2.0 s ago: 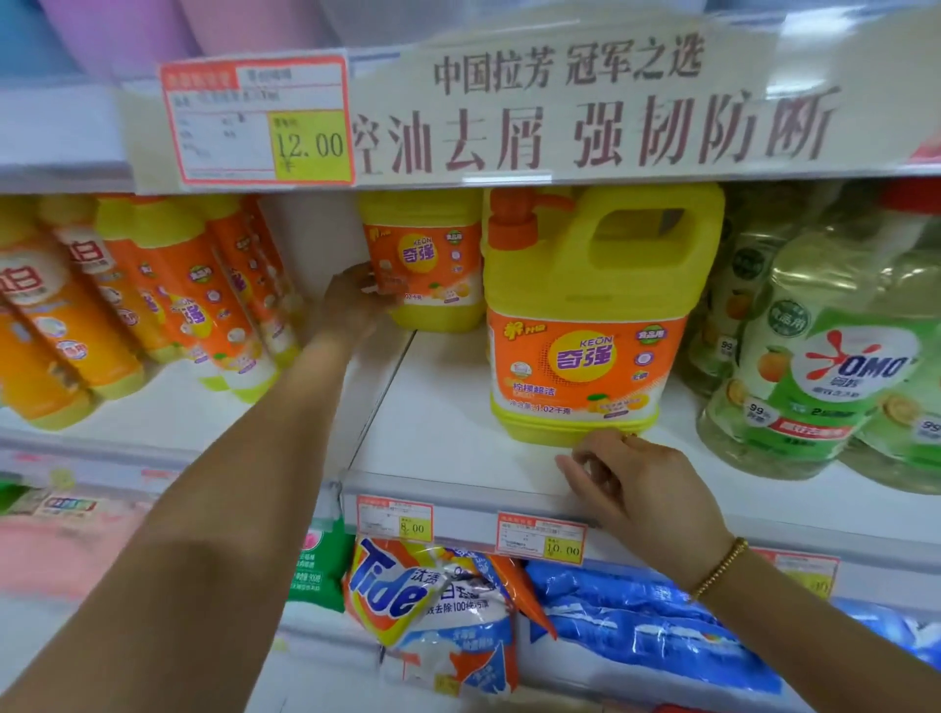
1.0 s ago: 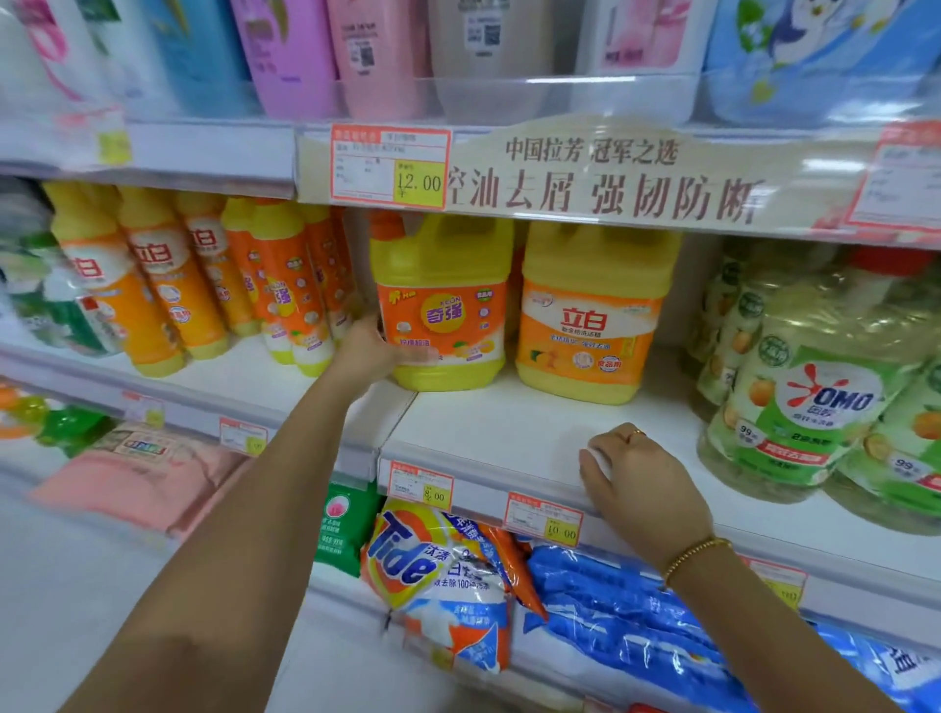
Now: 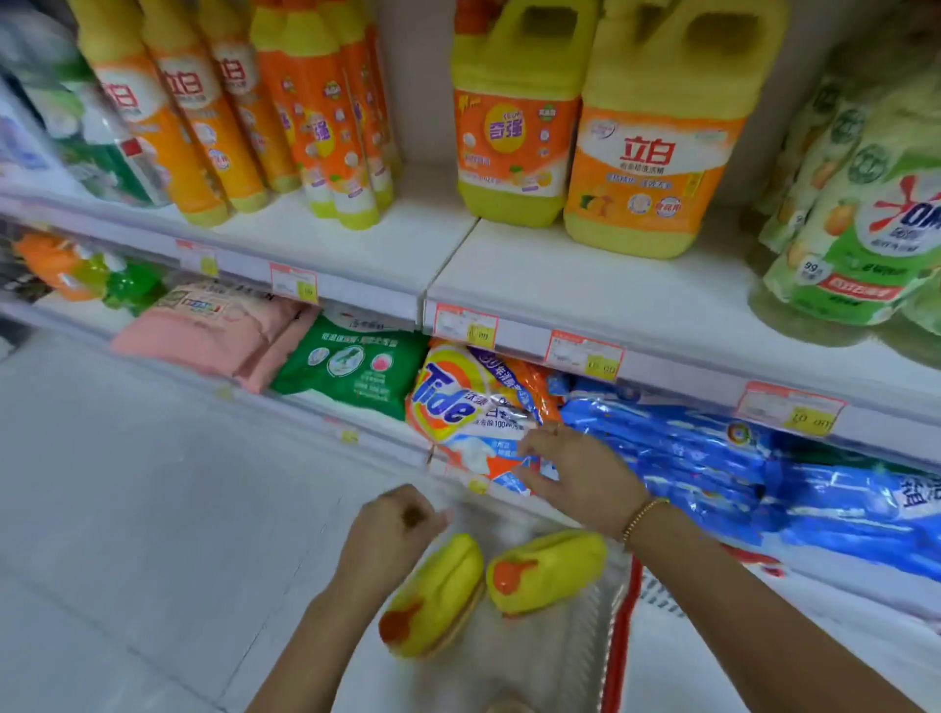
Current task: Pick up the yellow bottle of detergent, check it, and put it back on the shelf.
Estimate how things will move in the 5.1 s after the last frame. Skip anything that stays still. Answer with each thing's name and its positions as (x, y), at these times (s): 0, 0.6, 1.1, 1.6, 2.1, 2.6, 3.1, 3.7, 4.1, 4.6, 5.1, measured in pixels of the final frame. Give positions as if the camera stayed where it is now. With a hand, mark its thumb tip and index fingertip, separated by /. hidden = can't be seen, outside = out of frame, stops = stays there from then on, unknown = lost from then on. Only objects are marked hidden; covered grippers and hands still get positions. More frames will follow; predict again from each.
yellow detergent jug with orange label: (437, 595) (425, 606) (467, 165) (509, 157) (507, 141) (504, 136) (504, 110) stops
yellow detergent jug with orange label: (547, 572) (547, 572) (547, 572) (547, 572) (547, 572) (547, 572) (547, 572) (522, 591) (462, 491) (461, 146) (474, 168)
left hand: (456, 512)/(432, 525) (397, 572)/(406, 566) (430, 128)/(437, 88) (509, 102)/(515, 41) (503, 201)/(490, 150) (485, 192)/(480, 162) (470, 295)/(471, 338) (519, 634)/(497, 596) (472, 576)/(426, 487) (480, 213)/(404, 140) (464, 244)/(434, 180)
right hand: (510, 464)/(517, 455) (480, 579)/(487, 495) (479, 297)/(543, 196) (512, 247)/(548, 187) (539, 221)/(553, 200) (554, 220)/(553, 230) (555, 290)/(574, 322) (543, 583)/(548, 545) (443, 463)/(482, 436) (468, 116)/(492, 77) (492, 71)/(512, 64)

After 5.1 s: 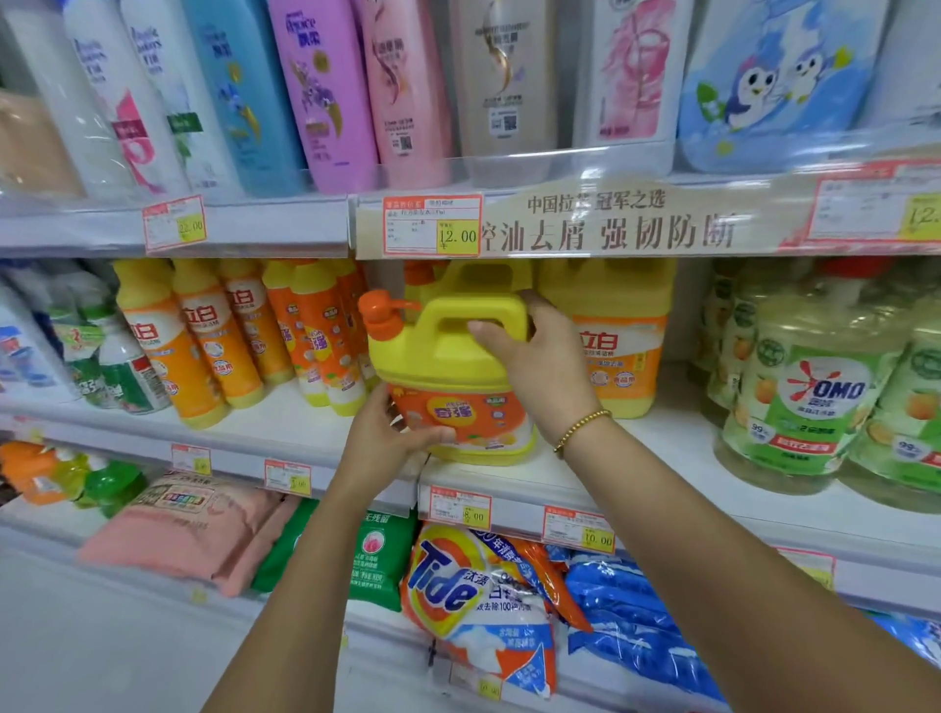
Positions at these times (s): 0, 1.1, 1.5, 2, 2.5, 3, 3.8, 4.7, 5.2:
left hand: (452, 435)/(420, 382) (460, 461)/(444, 434) outside outside outside outside unknown
right hand: (465, 319)/(479, 308) (543, 419)/(546, 391) outside outside outside outside unknown

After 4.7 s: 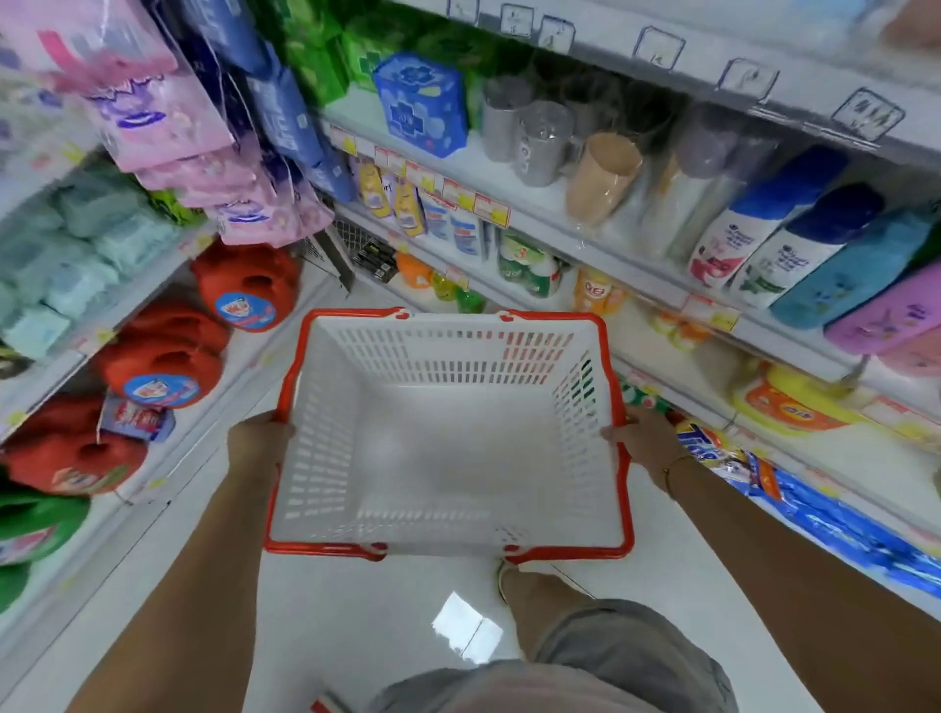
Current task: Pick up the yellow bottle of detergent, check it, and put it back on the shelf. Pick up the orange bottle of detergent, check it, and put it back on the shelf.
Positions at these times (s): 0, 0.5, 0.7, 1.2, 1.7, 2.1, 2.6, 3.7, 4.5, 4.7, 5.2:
white shopping basket with red rim: (451, 437) (436, 374) (432, 369) (454, 410) (469, 432) (468, 430) (523, 402) stops
slim orange and yellow detergent bottle: hidden hidden hidden hidden hidden hidden hidden (685, 332) (571, 401) (555, 407) (524, 362)
left hand: (290, 435)/(290, 416) (307, 334)/(311, 321) (314, 317)/(321, 305) (372, 349)/(376, 345) (409, 378)/(409, 376) (418, 376)/(414, 374) (466, 353)/(466, 349) (605, 353)/(605, 352) (568, 420)/(582, 400) (550, 425)/(566, 407) (526, 367)/(538, 350)
right hand: (602, 437)/(600, 425) (566, 393)/(571, 379) (542, 399)/(557, 387) (536, 451)/(551, 443) (536, 468)/(549, 462) (534, 470)/(542, 463) (551, 433)/(557, 432) (674, 326)/(703, 326) (564, 410)/(584, 397) (560, 408)/(582, 397) (532, 386)/(555, 370)

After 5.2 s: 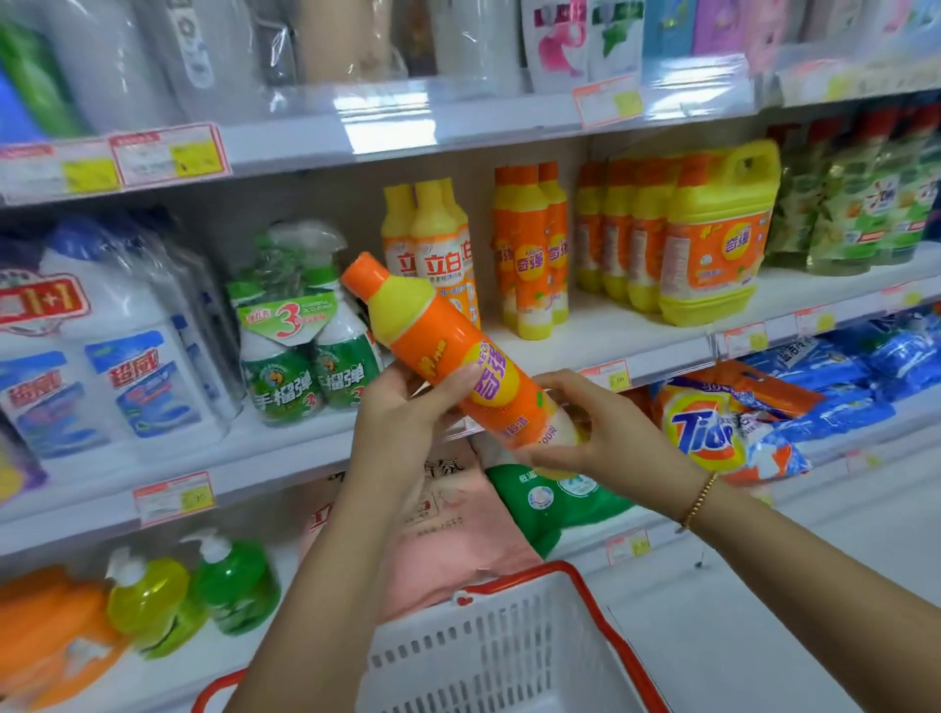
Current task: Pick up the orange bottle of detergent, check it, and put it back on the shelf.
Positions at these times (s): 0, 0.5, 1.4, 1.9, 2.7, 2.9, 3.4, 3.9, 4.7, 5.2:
slim orange and yellow detergent bottle: (468, 365) (441, 350) (453, 369) (512, 397) (582, 357) (566, 267) (526, 263) (523, 276) stops
slim orange and yellow detergent bottle: (556, 243) (556, 243) (556, 243) (556, 243) (556, 243) (556, 243) (556, 243) (554, 245) (636, 279) (590, 416)
left hand: (481, 373)/(467, 347) (427, 347)/(424, 326) (473, 359)/(462, 346) (443, 361)/(458, 356) (623, 371)/(596, 319) (613, 308)/(578, 254) (556, 270)/(527, 238) (554, 295)/(517, 269) (626, 342)/(579, 301) (612, 474)/(591, 386)
right hand: (515, 460)/(518, 391) (521, 434)/(546, 366) (520, 443)/(539, 371) (594, 406)/(518, 452) (579, 473)/(563, 401) (584, 369)/(586, 311) (573, 295)/(583, 281) (542, 305)/(552, 287) (585, 364)/(584, 337) (557, 489)/(564, 442)

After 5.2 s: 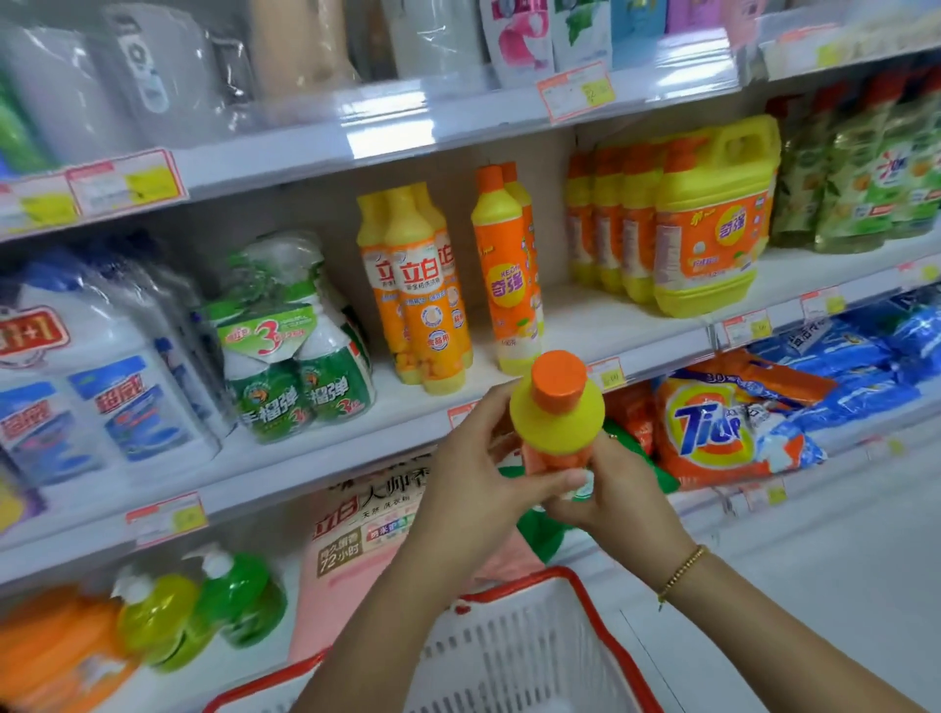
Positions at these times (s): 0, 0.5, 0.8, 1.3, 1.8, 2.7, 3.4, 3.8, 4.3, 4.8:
slim orange and yellow detergent bottle: (507, 273) (507, 273) (507, 273) (507, 273) (507, 273) (507, 273) (506, 255) (502, 287) (517, 277) (543, 262)
slim orange and yellow detergent bottle: (557, 426) (417, 426) (443, 412) (426, 395) (467, 438) (555, 450) (633, 225) (583, 228) (563, 231) (562, 227)
left hand: (588, 484)/(562, 393) (405, 407)/(408, 387) (426, 414)/(412, 381) (428, 430)/(444, 388) (498, 452)/(478, 418) (536, 465)/(526, 431) (581, 266)/(525, 241) (544, 316)/(504, 289) (559, 326)/(530, 300) (583, 319)/(550, 298)
right hand: (540, 497)/(547, 448) (499, 514)/(520, 436) (523, 502)/(531, 430) (557, 451)/(508, 444) (493, 552)/(481, 515) (554, 509)/(524, 519) (581, 327)/(602, 289) (571, 301)/(580, 270) (556, 291)/(560, 264) (557, 292)/(563, 271)

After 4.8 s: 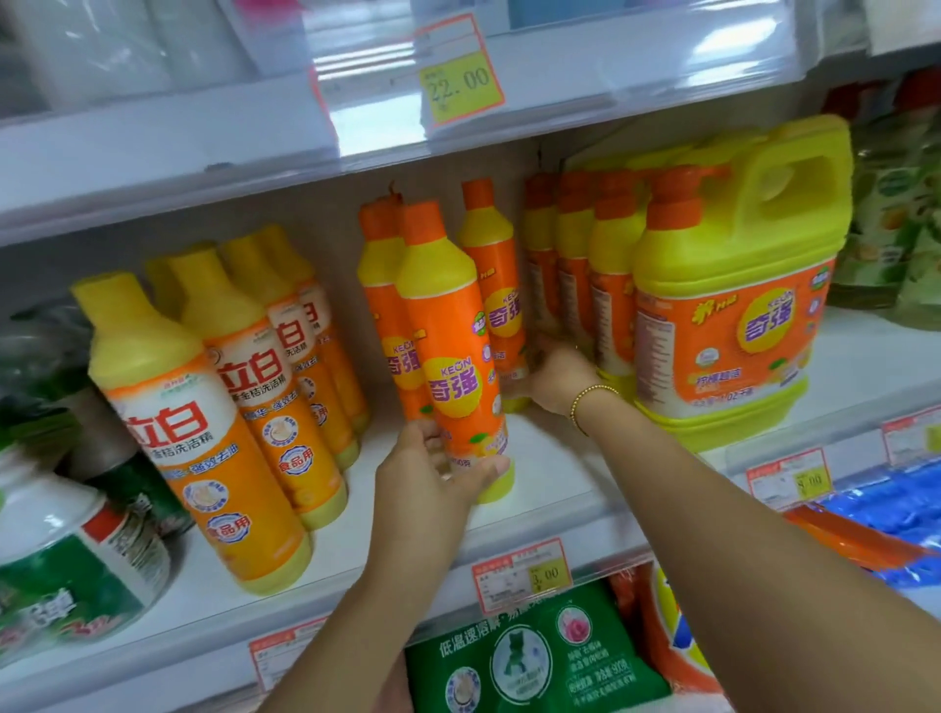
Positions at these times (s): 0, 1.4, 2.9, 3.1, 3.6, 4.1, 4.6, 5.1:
slim orange and yellow detergent bottle: (454, 357) (507, 314) (333, 482) stops
slim orange and yellow detergent bottle: (496, 294) (471, 307) stops
slim orange and yellow detergent bottle: (393, 323) (410, 340) outside outside hidden hidden hidden hidden
left hand: (508, 461)/(459, 421) (459, 400)/(417, 369) outside outside unknown
right hand: (492, 386)/(510, 347) (503, 412)/(533, 360) outside outside outside outside unknown

